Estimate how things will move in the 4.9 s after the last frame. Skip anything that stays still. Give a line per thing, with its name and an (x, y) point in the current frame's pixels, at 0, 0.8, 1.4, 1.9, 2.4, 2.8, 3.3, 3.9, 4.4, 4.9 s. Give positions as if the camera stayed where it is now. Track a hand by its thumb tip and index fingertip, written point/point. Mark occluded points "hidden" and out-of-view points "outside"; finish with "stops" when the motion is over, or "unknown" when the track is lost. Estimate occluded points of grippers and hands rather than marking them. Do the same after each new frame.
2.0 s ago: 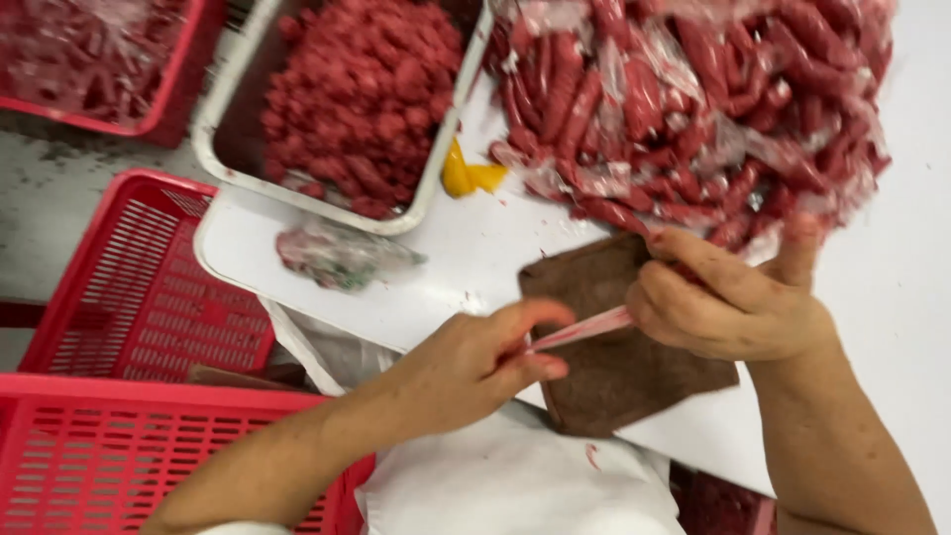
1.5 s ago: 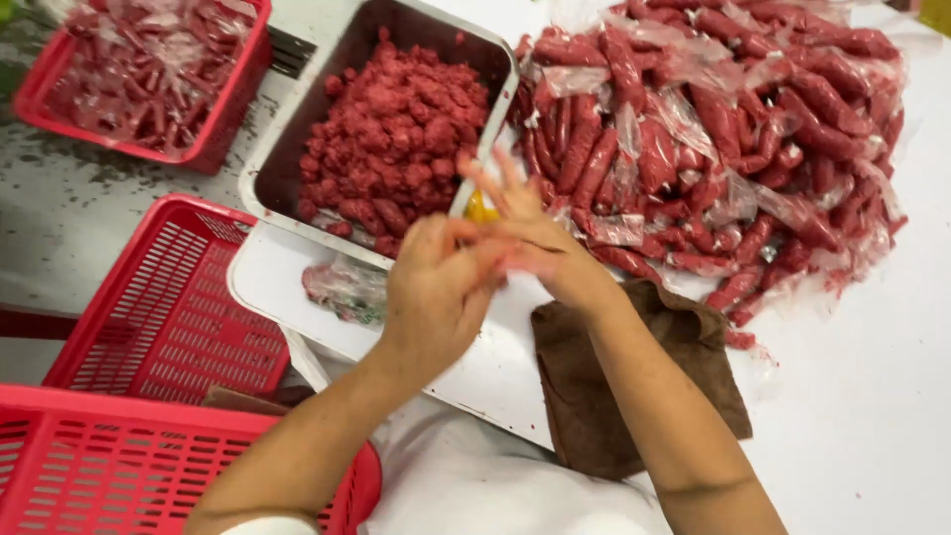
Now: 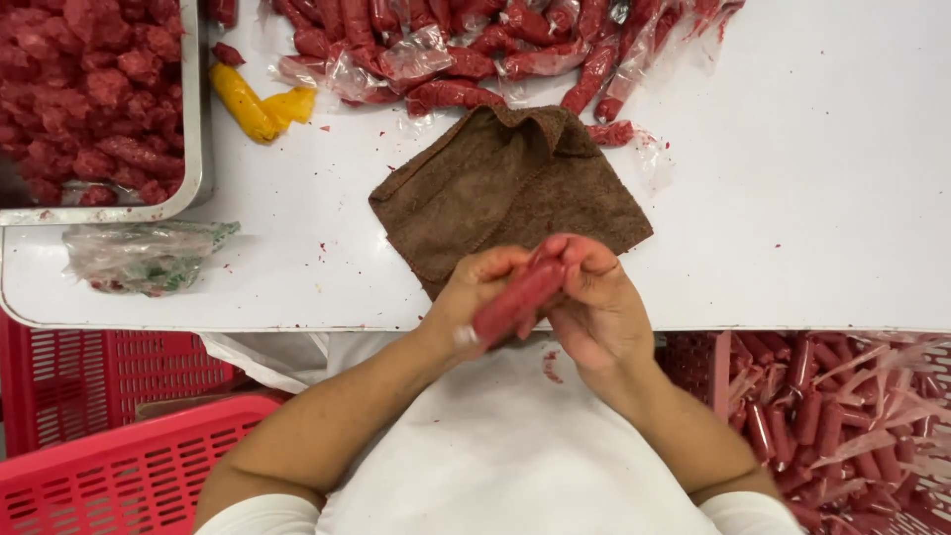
red sausage in clear plastic casing: (517, 302) (532, 271) (545, 237) (567, 288) hidden hidden hidden hidden hidden hidden
red sausage in clear plastic casing: (606, 134) (606, 134) (606, 134) (606, 134) (616, 127) (624, 122) (676, 186) (570, 208) (560, 228) (539, 217)
left hand: (531, 278)/(538, 272) (547, 289)/(527, 284) (537, 269)/(511, 221) (576, 285)/(574, 284) (631, 153)/(605, 120) (609, 135)/(598, 118) (706, 156)/(696, 160) (586, 239)/(576, 191) (562, 243)/(550, 233) (546, 229)/(525, 232)
right hand: (564, 260)/(563, 260) (565, 251)/(543, 274) (540, 235)/(561, 213) (563, 307)/(530, 270) (918, 430)/outside (832, 428)/(910, 446) (693, 286)/(744, 180) (730, 153)/(670, 124) (584, 232)/(584, 199) (623, 204)/(588, 219)

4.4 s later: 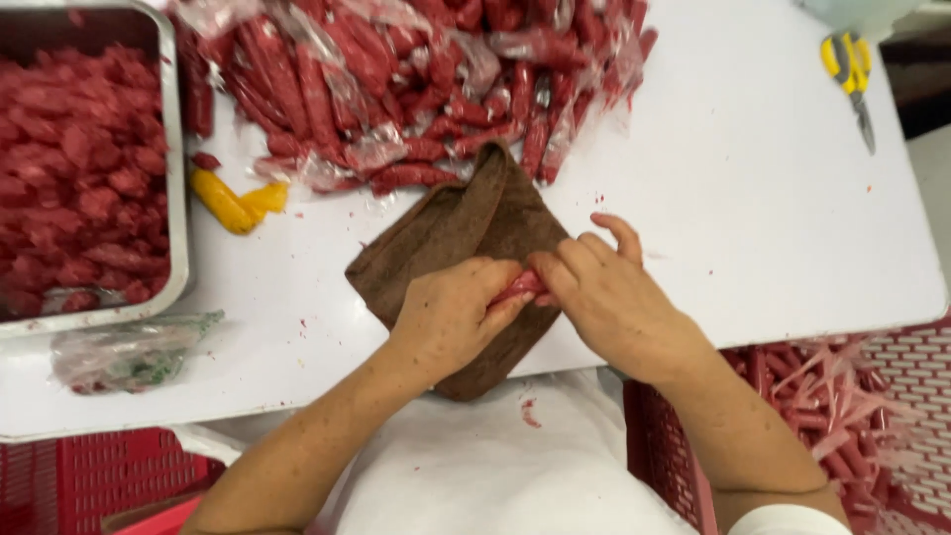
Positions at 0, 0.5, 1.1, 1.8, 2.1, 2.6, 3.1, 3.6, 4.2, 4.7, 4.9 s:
red sausage in clear plastic casing: (519, 287) (500, 279) (461, 330) (267, 443) (126, 275) (433, 263) (457, 300) (521, 337) (508, 319) (508, 298) (501, 294)
left hand: (522, 300)/(512, 292) (507, 289)/(490, 293) (483, 341)/(436, 348) (259, 447)/(291, 452) (143, 272)/(143, 256) (421, 261)/(442, 263) (462, 347)/(459, 368) (533, 323)/(540, 320) (516, 316)/(513, 332) (526, 325)/(505, 309) (507, 316)/(497, 292)
right hand: (540, 288)/(536, 261) (568, 261)/(541, 277) (520, 284)/(514, 294) (150, 98)/(191, 86) (108, 258)/(62, 218) (451, 255)/(440, 277) (462, 335)/(453, 342) (559, 312)/(553, 291) (523, 318)/(511, 329) (522, 295)/(517, 293) (511, 290)/(529, 276)

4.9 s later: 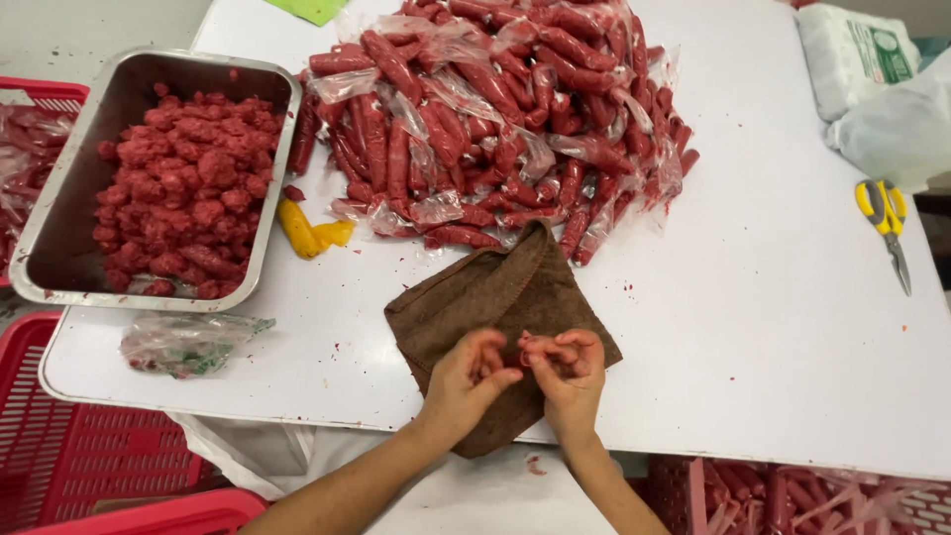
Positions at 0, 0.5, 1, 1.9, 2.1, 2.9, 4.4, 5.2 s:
red sausage in clear plastic casing: (523, 357) (546, 409) hidden hidden hidden hidden hidden hidden
red sausage in clear plastic casing: hidden hidden hidden (484, 304) (458, 319) (429, 339) (190, 435) (511, 295)
left hand: (525, 378)/(519, 353) (549, 345)/(547, 354) (600, 172)/(620, 158) (485, 326)/(478, 329) (475, 334)/(466, 344) (453, 322)/(455, 344) (215, 482)/(256, 417) (493, 285)/(503, 283)
right hand: (533, 355)/(553, 345) (539, 376)/(529, 383) (734, 500)/(756, 475) (626, 312)/(634, 275) (476, 352)/(462, 289) (479, 323)/(479, 317) (201, 109)/(144, 111) (520, 299)/(513, 303)

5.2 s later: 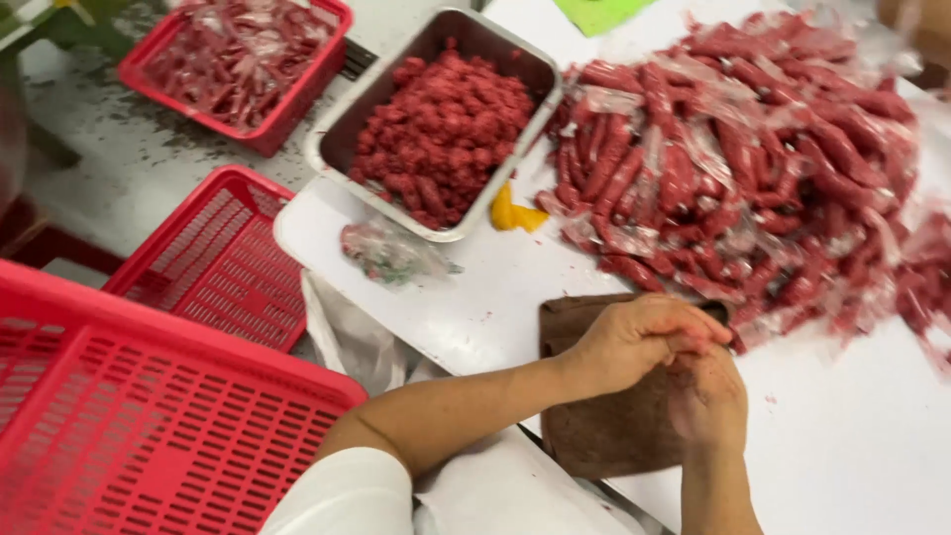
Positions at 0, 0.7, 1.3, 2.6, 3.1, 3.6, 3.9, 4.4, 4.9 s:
red sausage in clear plastic casing: (687, 351) (704, 437) (712, 409) (657, 435) (701, 386) (669, 427) (671, 426) (689, 419) (842, 417)
left hand: (696, 336)/(705, 338) (736, 359)/(741, 285) (744, 400)/(757, 412) (679, 423)/(679, 427) (685, 424)/(680, 437) (674, 469)/(674, 427) (669, 453)/(668, 424) (697, 415)/(704, 417) (814, 309)/(855, 317)
right hand: (678, 357)/(667, 357) (732, 416)/(727, 435) (707, 411)/(677, 417) (726, 434)/(721, 433) (720, 437)/(709, 444) (673, 442)/(662, 436) (681, 439)/(674, 423) (681, 410)/(687, 406) (887, 390)/(850, 378)

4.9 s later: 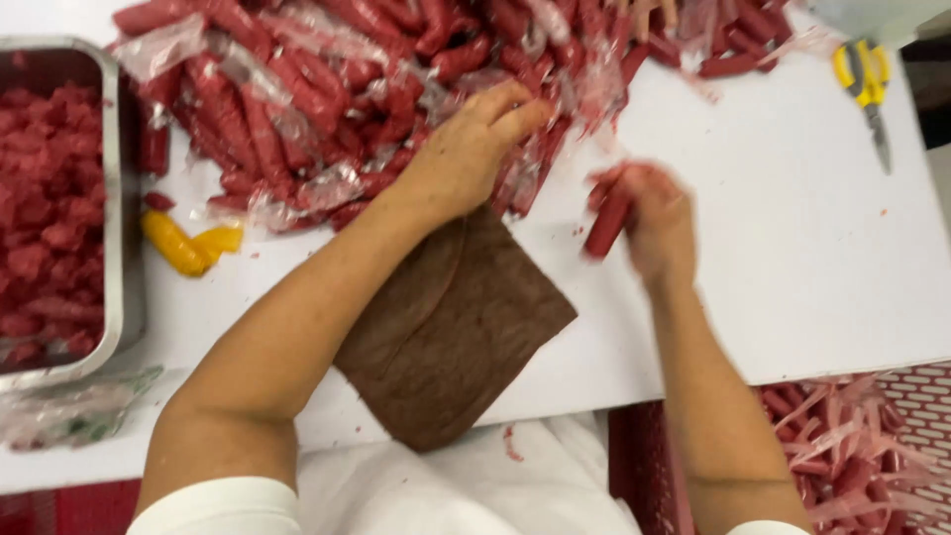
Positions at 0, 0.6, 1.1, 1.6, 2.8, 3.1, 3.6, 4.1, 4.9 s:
red sausage in clear plastic casing: hidden (572, 196) (416, 342) (369, 343) (155, 501) (130, 490) (338, 350) (441, 356) (445, 315)
left hand: (518, 142)/(553, 125) (577, 225)/(563, 198) (438, 361)/(436, 367) (393, 353)/(380, 365) (187, 500)/(216, 477) (134, 483)/(157, 479) (330, 348)/(343, 351) (425, 430)/(437, 442) (495, 354)/(499, 372)
right hand: (624, 171)/(598, 177) (603, 166)/(600, 131) (464, 345)/(411, 299) (405, 344)/(404, 331) (202, 377)/(220, 351) outside (351, 343)/(352, 362) (428, 430)/(421, 415) (495, 335)/(492, 339)

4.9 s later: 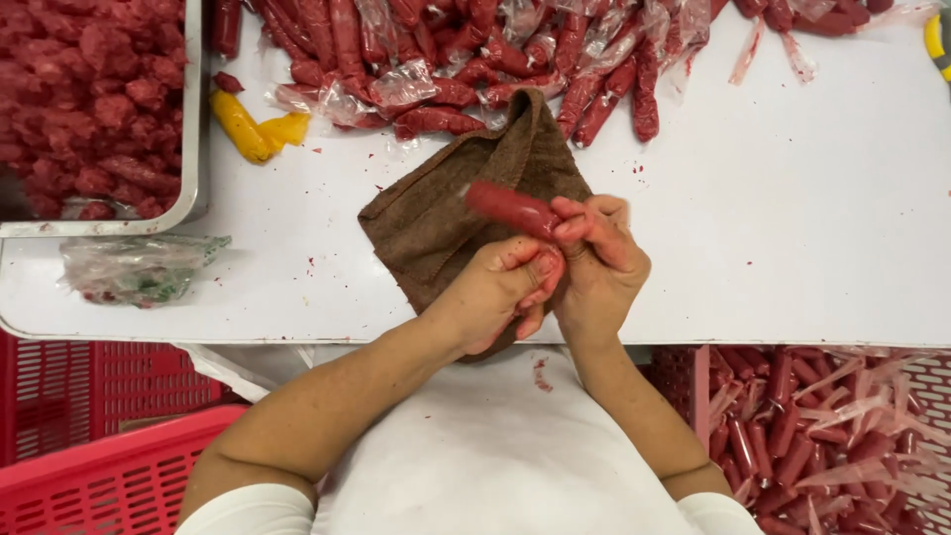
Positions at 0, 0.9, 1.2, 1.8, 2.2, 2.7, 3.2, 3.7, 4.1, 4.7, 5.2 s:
red sausage in clear plastic casing: (513, 210) (526, 256) (537, 258) (718, 92) hidden hidden hidden hidden hidden hidden hidden
red sausage in clear plastic casing: (646, 101) (646, 101) (646, 101) (646, 101) (646, 62) (571, 187) (467, 253) (443, 272) (373, 255) (122, 235) (371, 236)
left hand: (555, 258)/(557, 276) (544, 300)/(529, 267) (529, 258)/(533, 246) (552, 181)/(561, 114) (564, 220)/(575, 179) (580, 206)/(577, 154) (487, 267)/(460, 273) (480, 295)/(474, 238) (406, 283)/(390, 172) (150, 215)/(161, 206) (364, 229)/(379, 228)
right hand: (565, 230)/(560, 236) (528, 262)/(532, 256) (518, 259)/(541, 237) (769, 55)/(732, 50) (623, 75)/(657, 42) (661, 156)/(668, 138) (525, 240)/(493, 227) (460, 235)/(452, 247) (378, 238)/(406, 234) (152, 103)/(33, 113) (417, 217)/(423, 229)

